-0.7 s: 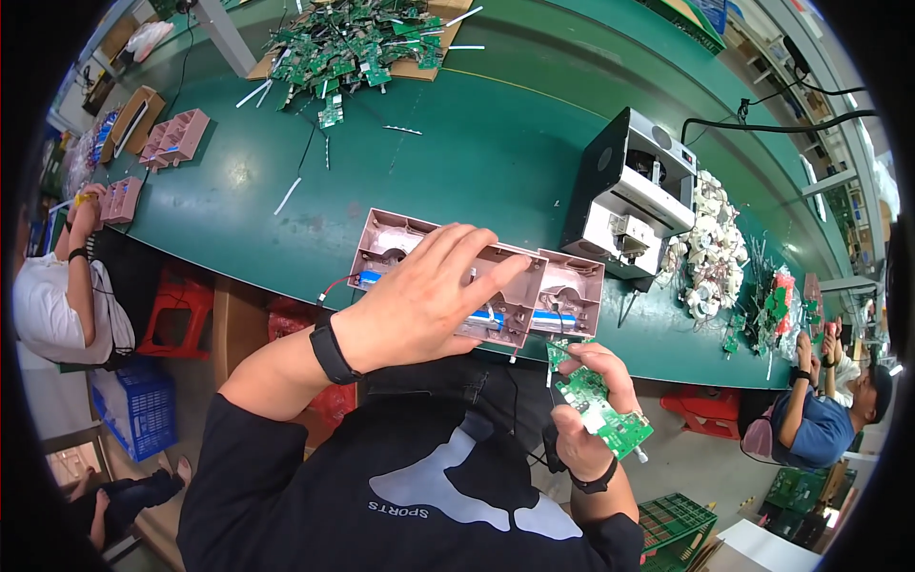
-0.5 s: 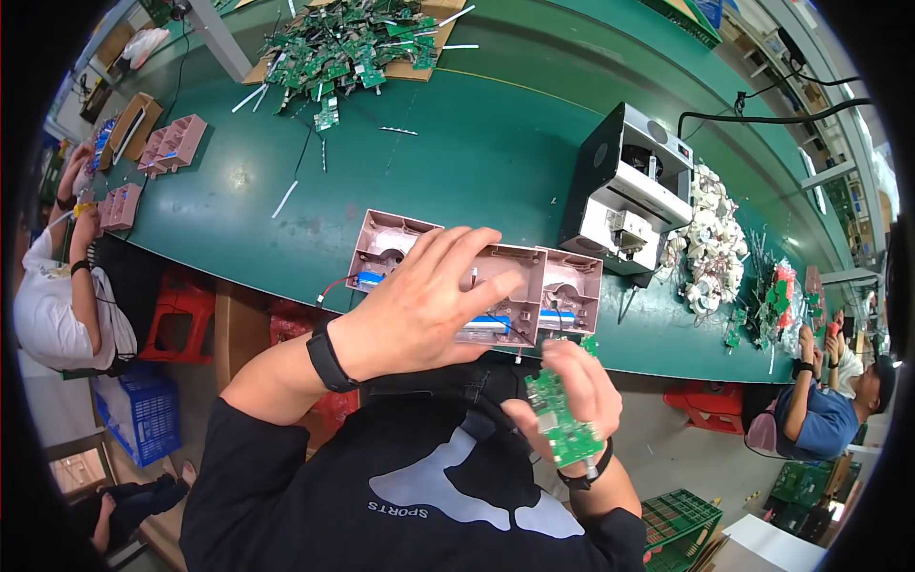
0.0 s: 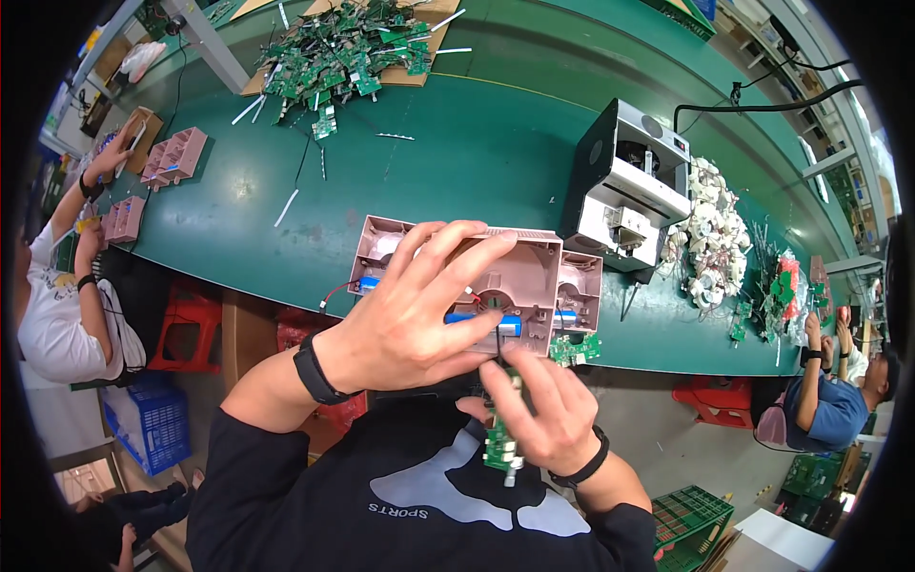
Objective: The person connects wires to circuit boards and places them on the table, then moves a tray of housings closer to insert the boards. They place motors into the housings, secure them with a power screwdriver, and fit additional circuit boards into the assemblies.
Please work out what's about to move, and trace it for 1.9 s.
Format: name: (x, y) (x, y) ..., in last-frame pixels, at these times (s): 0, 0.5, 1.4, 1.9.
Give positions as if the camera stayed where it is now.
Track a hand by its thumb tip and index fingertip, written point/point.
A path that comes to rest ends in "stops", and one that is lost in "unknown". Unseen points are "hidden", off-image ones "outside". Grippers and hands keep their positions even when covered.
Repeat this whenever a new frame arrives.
pink plastic housing with battery: (500, 293) (450, 323) (485, 285) (495, 273)
green circuit board: (503, 433) (436, 436) (439, 364) (462, 339)
left hand: (466, 356)/(490, 316) (412, 381)/(435, 345) (456, 331)/(477, 306) (475, 315)/(483, 291)
right hand: (474, 398)/(497, 367) (527, 322)/(539, 279) (481, 387)/(487, 380) (510, 412)/(520, 404)

